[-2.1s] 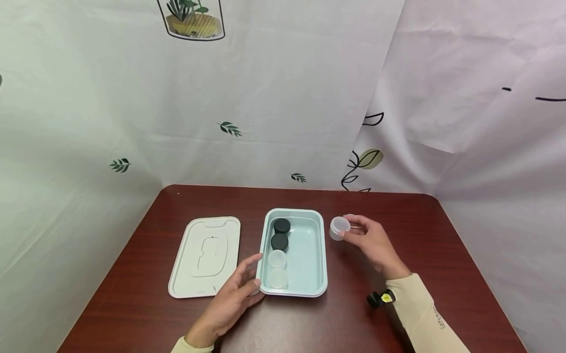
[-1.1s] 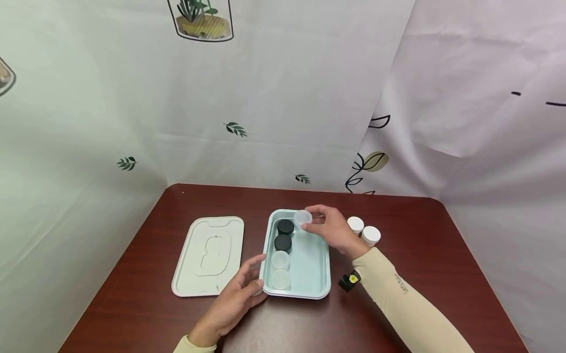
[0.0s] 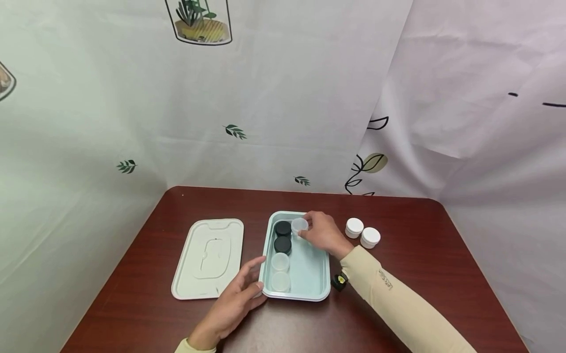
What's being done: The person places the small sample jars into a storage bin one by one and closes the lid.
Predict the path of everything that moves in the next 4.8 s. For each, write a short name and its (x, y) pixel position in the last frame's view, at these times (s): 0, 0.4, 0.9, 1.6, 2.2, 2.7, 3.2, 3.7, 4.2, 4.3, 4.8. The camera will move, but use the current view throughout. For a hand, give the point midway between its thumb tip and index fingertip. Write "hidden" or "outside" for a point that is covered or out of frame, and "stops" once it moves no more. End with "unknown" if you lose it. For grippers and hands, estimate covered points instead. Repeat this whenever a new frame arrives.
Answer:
right hand: (296, 228) (297, 231) (298, 232) (298, 227) (300, 224) (319, 213) (354, 208) (375, 221) (369, 237) (368, 238) (369, 233)

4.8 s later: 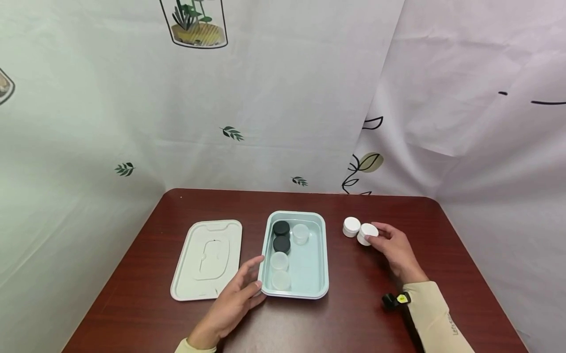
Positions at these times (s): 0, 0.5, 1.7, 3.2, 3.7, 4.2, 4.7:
small white jar: (368, 233) (355, 228) (304, 231) (298, 241) (295, 244) stops
right hand: (366, 232) (353, 227) (301, 231) (294, 245) stops

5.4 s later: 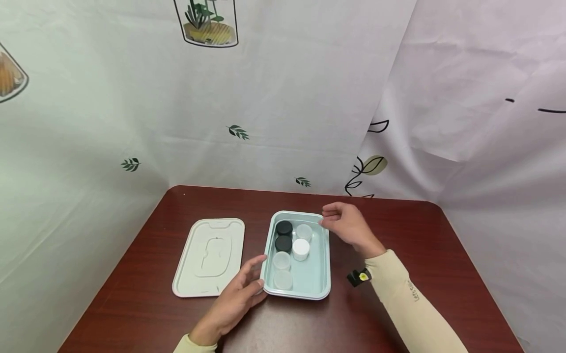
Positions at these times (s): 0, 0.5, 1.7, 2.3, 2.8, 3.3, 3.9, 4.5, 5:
small white jar: (354, 229) (354, 229) (353, 227) (337, 223) (314, 239) (303, 251) (299, 256) (298, 261) (298, 263)
right hand: (318, 218) (351, 214) (351, 225) (336, 223) (311, 239) (299, 254) (294, 259) (294, 265) (294, 268)

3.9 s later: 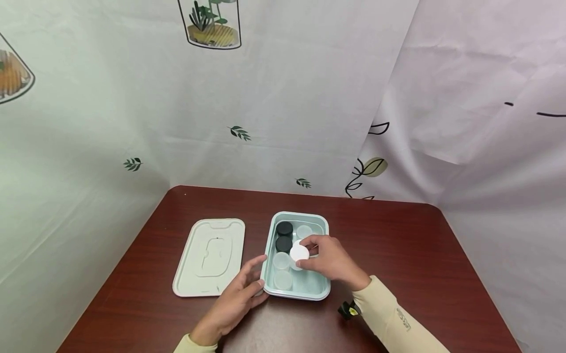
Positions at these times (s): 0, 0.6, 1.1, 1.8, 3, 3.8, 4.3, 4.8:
small white jar: (299, 256) (298, 261) (298, 264) stops
left hand: (261, 271) (261, 271) (261, 271) (261, 271) (201, 260) (163, 270) (167, 275) (166, 276)
right hand: (295, 260) (295, 265) (294, 268) (295, 267) (244, 259) (232, 269) (236, 269) (231, 273)

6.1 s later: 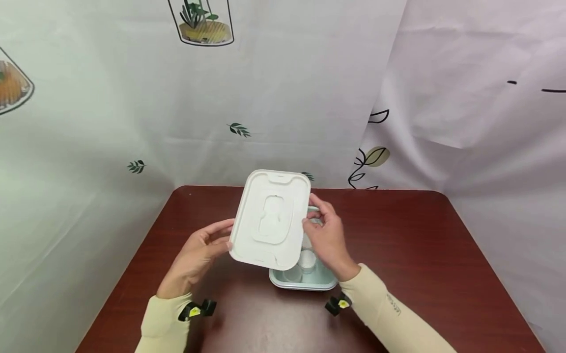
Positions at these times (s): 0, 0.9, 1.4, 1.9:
white plastic bin lid: (272, 220) (315, 192) (311, 199) (304, 217)
left hand: (229, 236) (273, 203) (267, 198) (264, 213)
right hand: (303, 208) (349, 195) (348, 207) (337, 223)

